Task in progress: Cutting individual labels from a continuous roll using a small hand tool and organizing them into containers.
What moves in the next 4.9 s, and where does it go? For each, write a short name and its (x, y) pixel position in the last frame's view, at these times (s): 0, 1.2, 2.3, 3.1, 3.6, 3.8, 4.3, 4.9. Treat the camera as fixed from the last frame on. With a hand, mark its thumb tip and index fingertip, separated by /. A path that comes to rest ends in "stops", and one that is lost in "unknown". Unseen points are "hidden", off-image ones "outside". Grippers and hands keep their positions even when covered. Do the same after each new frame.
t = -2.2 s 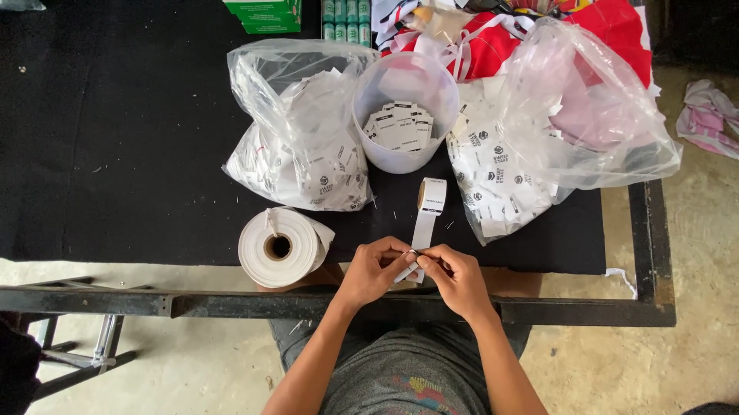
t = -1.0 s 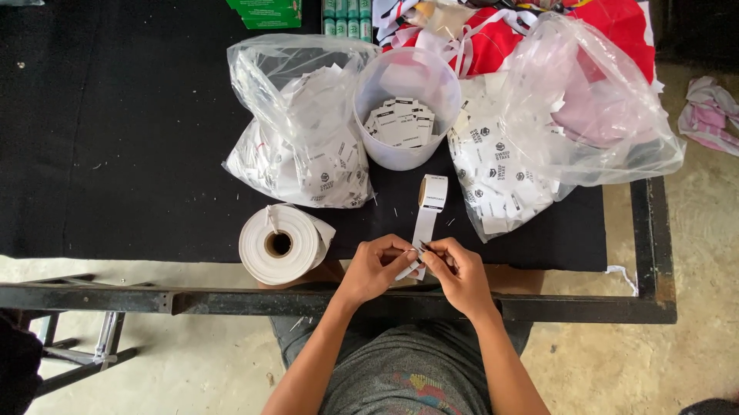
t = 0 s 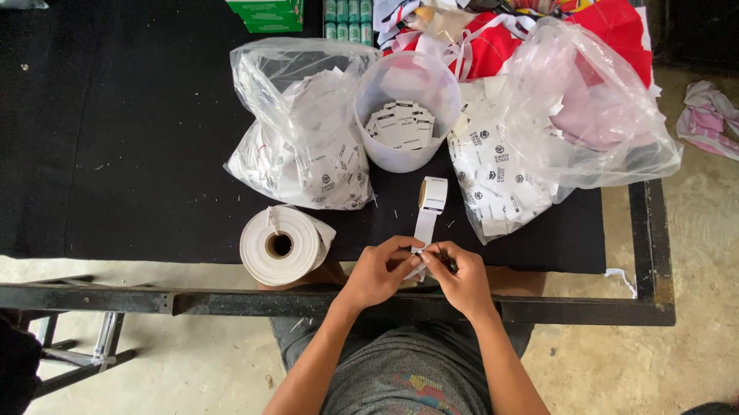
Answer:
small black thread snips: (445, 261) (447, 266) (447, 267) (453, 263) (464, 258) (469, 256) (443, 256) (440, 263)
left hand: (416, 261)/(422, 247) (419, 260)/(418, 256) (416, 262)/(417, 267) (413, 265)/(415, 272) (411, 260)/(411, 265) (409, 259)/(410, 260) stops
right hand: (425, 253)/(423, 262) (424, 261)/(423, 269) (423, 261)/(422, 266) (430, 254)/(429, 264) (442, 247)/(436, 260) (439, 251)/(442, 251) (436, 257)/(425, 249) (422, 258)/(417, 262)

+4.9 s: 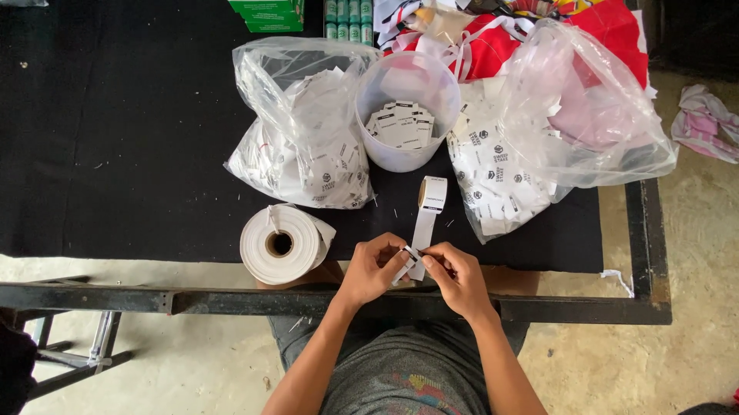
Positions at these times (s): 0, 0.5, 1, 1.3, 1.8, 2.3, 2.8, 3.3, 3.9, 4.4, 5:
small black thread snips: (440, 262) (438, 261) (435, 261) (435, 261) (435, 261) (442, 263) (443, 263) (444, 266) (466, 252) stops
single white label with black print: (408, 261) (407, 264) (408, 265) (408, 266) (408, 266) (410, 266) (411, 266) (413, 262) (393, 242) (402, 123) (416, 126)
left hand: (409, 253)/(410, 256) (409, 257)/(410, 258) (410, 261)/(412, 259) (410, 261)/(411, 259) (410, 260)/(411, 259) (412, 260)/(412, 258) (409, 259)/(411, 256) (418, 255)/(417, 248) (389, 230)/(393, 226) (403, 93)/(404, 91) (418, 118)/(434, 114)
right hand: (422, 256)/(417, 260) (420, 256)/(416, 266) (422, 256)/(417, 266) (423, 255)/(418, 267) (421, 255)/(417, 266) (425, 252)/(420, 263) (422, 258)/(421, 264) (421, 261)/(423, 270) (448, 242)/(442, 249) stops

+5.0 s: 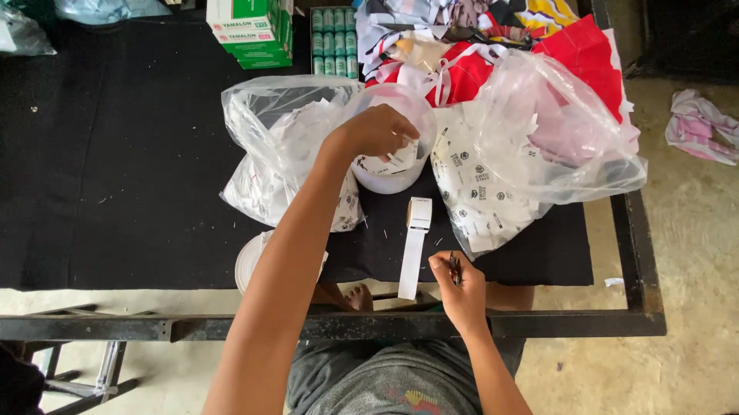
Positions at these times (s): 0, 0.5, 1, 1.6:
left hand: (402, 142)/(418, 138) (383, 151)/(390, 144) (392, 118)/(399, 120) (397, 284)/(396, 286)
right hand: (434, 259)/(431, 264) (434, 259)/(431, 264) (435, 259)/(432, 266) (433, 266)/(441, 288)

